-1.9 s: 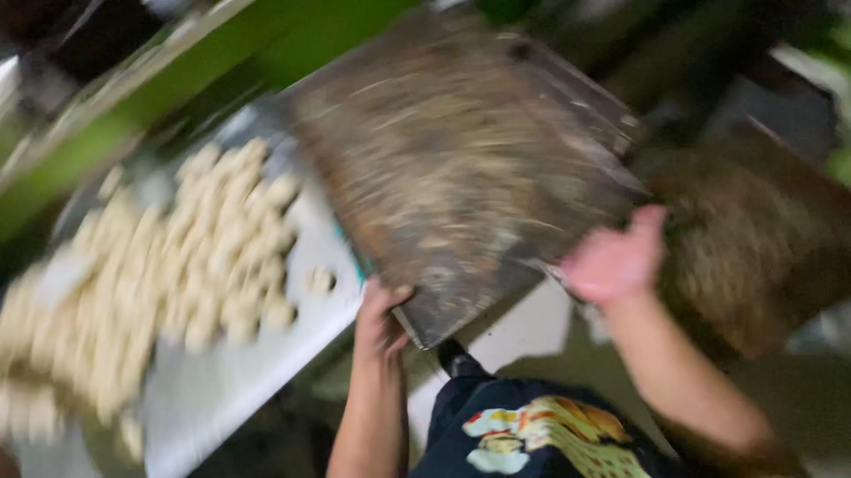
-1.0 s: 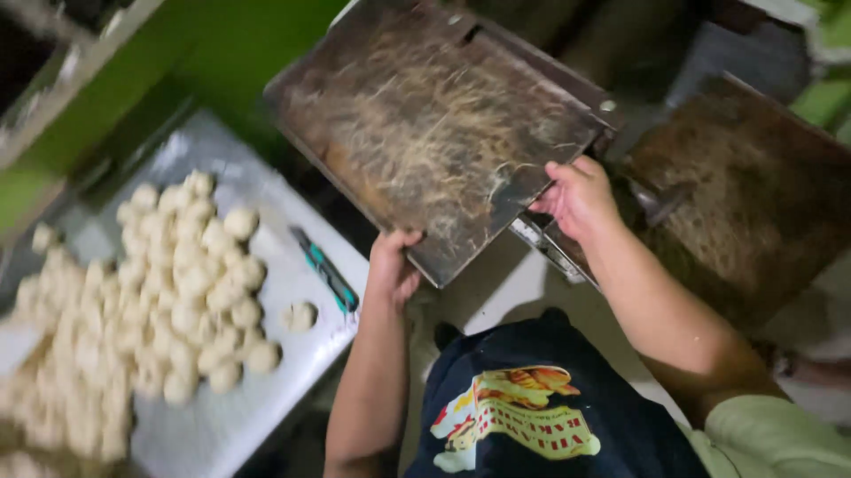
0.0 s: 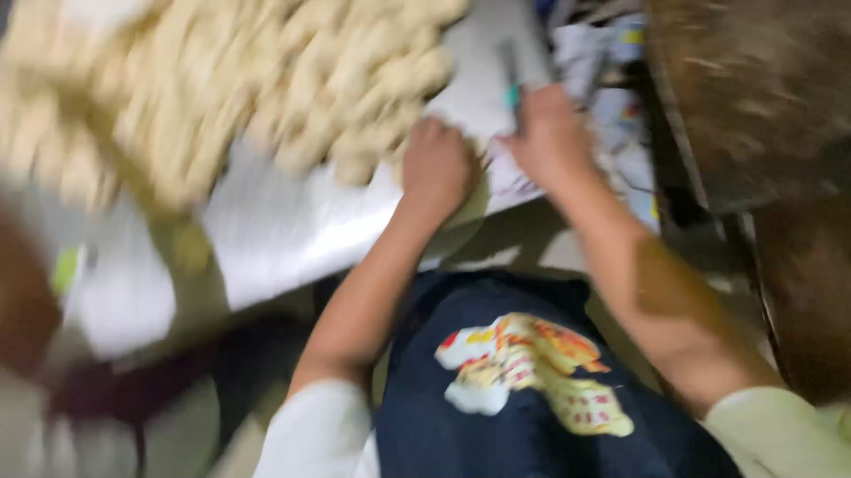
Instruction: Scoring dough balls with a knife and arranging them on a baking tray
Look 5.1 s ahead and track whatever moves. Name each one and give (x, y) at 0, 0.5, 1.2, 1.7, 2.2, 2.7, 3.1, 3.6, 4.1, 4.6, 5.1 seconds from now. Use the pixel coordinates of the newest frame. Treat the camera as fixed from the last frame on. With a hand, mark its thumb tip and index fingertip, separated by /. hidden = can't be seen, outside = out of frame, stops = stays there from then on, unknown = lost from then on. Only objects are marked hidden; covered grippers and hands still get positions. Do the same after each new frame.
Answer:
teal and black utility knife: (513, 93) (528, 151) (550, 197) (515, 255) (547, 284) (816, 260) outside outside (755, 160) (523, 132) (511, 103)
dough ball: (473, 153) (752, 144) (734, 147) stops
dough ball: (354, 169) (354, 169) (407, 167) (429, 201) (367, 262) (578, 246) (811, 241) outside (847, 143) stops
dough ball: hidden hidden hidden hidden hidden hidden hidden hidden (389, 106) (421, 149) (450, 188)
left hand: (476, 157)/(456, 148) (746, 146)/(745, 113) (422, 166)/(400, 175) (424, 230)/(397, 184) (356, 288)/(352, 233) (599, 274)/(593, 211) outside outside (401, 108)/(382, 85) (348, 86)/(346, 80) (457, 214)/(439, 201)
right hand: (500, 138)/(523, 97) (548, 189)/(555, 153) (562, 215)/(546, 187) (550, 230)/(515, 217) (565, 287)/(525, 243) (813, 250)/(767, 221) outside outside (728, 240)/(725, 194) (514, 104)/(526, 73) (487, 158)/(478, 118)

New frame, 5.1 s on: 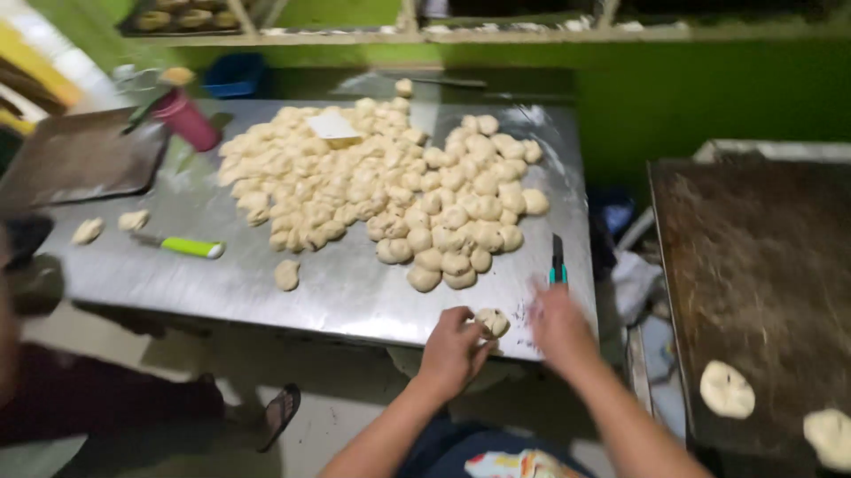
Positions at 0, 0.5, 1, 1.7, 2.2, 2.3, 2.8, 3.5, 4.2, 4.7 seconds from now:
teal and black utility knife: (557, 266) (557, 266) (557, 266) (580, 313) (703, 415) (700, 423) (522, 418) (724, 464) outside outside
dough ball: (830, 437) (830, 437) (830, 437) (830, 437) (830, 437) (830, 437) (830, 437) (830, 437) (830, 437) outside
dough ball: (491, 323) (506, 332) (514, 333) (480, 316) (538, 292) (564, 319) (489, 347) (602, 383) outside outside
left hand: (487, 344)/(478, 328) (499, 324)/(495, 318) (490, 322)/(488, 314) (488, 323)/(473, 310) (555, 315)/(540, 286) (572, 347)/(560, 317) (463, 371)/(477, 317) (616, 427)/(617, 359) outside outside
right hand: (528, 315)/(531, 283) (505, 327)/(503, 320) (521, 357)/(514, 338) (575, 340)/(577, 317) (708, 420)/(695, 390) (732, 428)/(710, 404) (589, 420)/(573, 407) (772, 456)/(742, 437) outside outside

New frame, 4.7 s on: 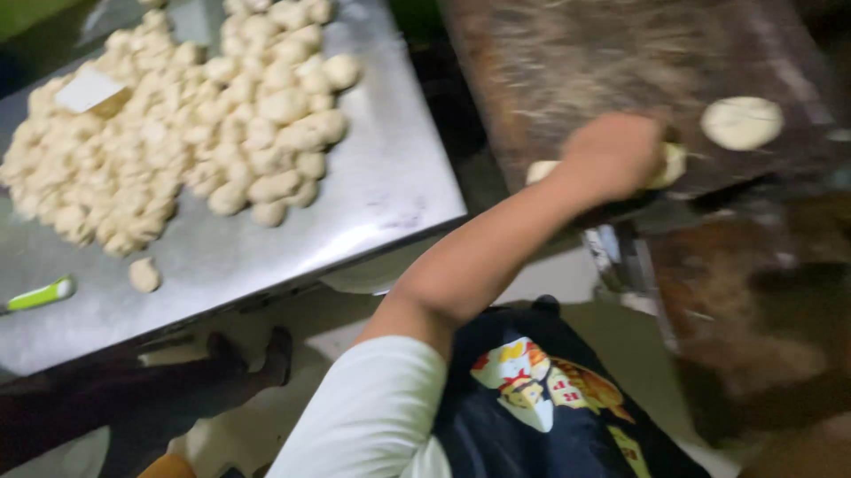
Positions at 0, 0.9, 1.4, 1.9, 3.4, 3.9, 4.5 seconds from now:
teal and black utility knife: (843, 205) (421, 144) (489, 145) (342, 213) hidden (386, 171) (379, 116)
dough ball: (342, 70) (343, 34) (383, 155) (285, 217) (543, 110) stops
left hand: (672, 158)/(657, 140) (333, 49)/(343, 40) (386, 166)/(382, 131) (293, 233)/(280, 173) (388, 114)/(372, 95) (250, 78)/(251, 71) (217, 68)/(209, 61)
right hand: (773, 264)/(784, 244) (503, 164)/(494, 129) (559, 137)/(520, 125) (433, 191)/(408, 178) (724, 302)/(728, 264) (412, 158)/(420, 134) (398, 119)/(410, 93)

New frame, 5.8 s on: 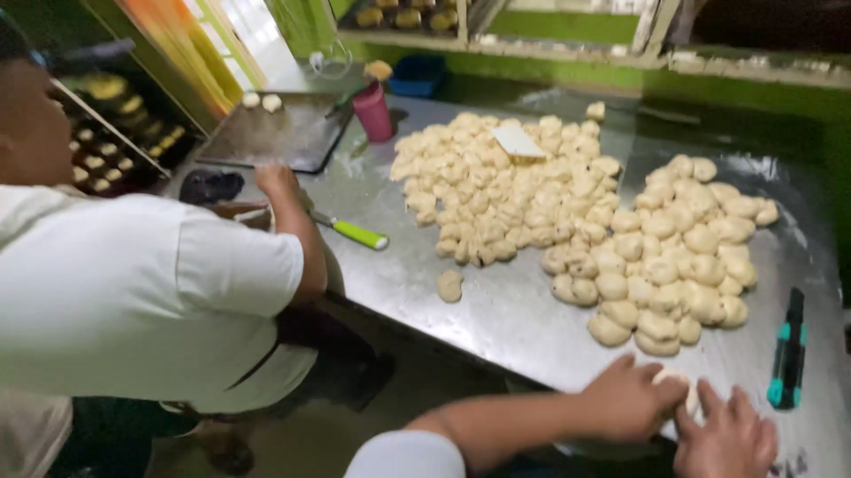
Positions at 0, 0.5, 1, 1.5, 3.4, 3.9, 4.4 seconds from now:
teal and black utility knife: (789, 351) (788, 376) outside outside hidden outside (786, 341)
dough ball: (675, 392) (722, 432) (709, 444) (784, 379) outside outside outside
left hand: (673, 411)/(672, 399) (714, 426)/(724, 406) (690, 439)/(670, 410) (752, 369)/(722, 325) outside (674, 347)/(651, 333) (638, 308)/(655, 279)
right hand: (682, 440)/(678, 403) (787, 416)/(814, 373) (829, 455)/(815, 429) outside unknown

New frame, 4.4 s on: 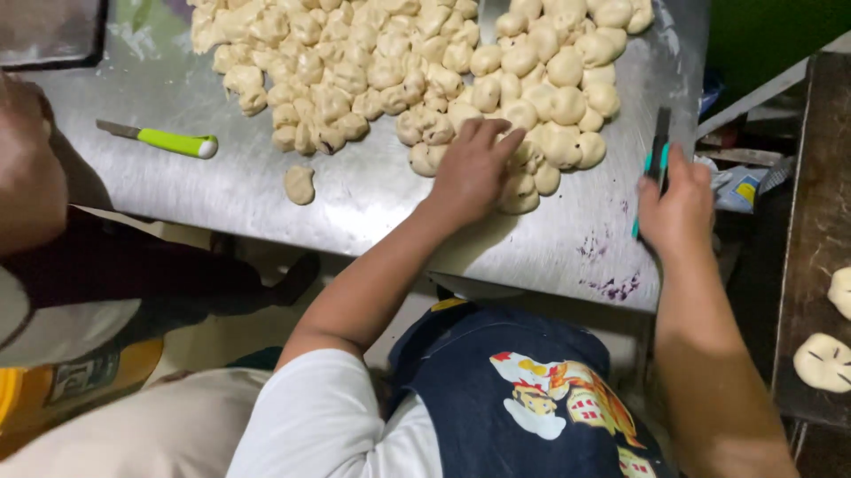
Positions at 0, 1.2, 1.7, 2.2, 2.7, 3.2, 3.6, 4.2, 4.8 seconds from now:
teal and black utility knife: (654, 170) (667, 168) (685, 125) (632, 155) (720, 133) (750, 348) outside outside outside
dough ball: (516, 153) (566, 241) (572, 236) (534, 221) (544, 170) (647, 202) (755, 324) outside outside
left hand: (509, 166)/(522, 129) (569, 250)/(570, 244) (591, 242)/(581, 202) (548, 217)/(533, 198) (568, 188)/(557, 172) (667, 274)/(635, 200) (815, 463)/(798, 388) outside outside
right hand: (647, 180)/(677, 142) (576, 255)/(580, 253) (645, 166)/(658, 131) (621, 138)/(633, 123) (743, 127)/(710, 118) (792, 340)/(771, 332) outside outside outside

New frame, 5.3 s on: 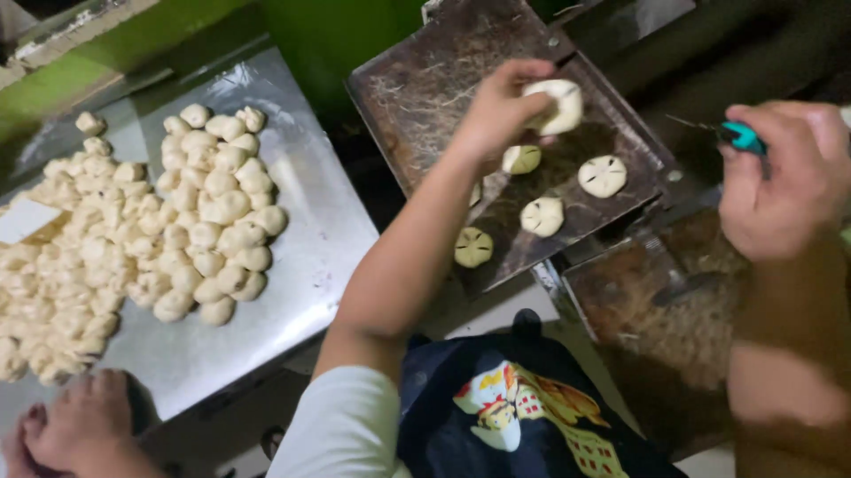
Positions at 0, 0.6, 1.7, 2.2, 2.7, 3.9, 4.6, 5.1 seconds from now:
teal and black utility knife: (738, 135) hidden (291, 197) (305, 203) (305, 203) (305, 203) (316, 203) (284, 174)
dough ball: (553, 106) (575, 120) stops
dough ball: hidden hidden (184, 297) (302, 297) (313, 287) (298, 302) (292, 291) (336, 283)
left hand: (552, 98)/(551, 67) (354, 204)/(327, 195) (207, 294)/(173, 287) (303, 307)/(280, 297) (307, 298)/(301, 280) (310, 330)/(275, 302) (311, 304)/(280, 285) (339, 287)/(321, 285)

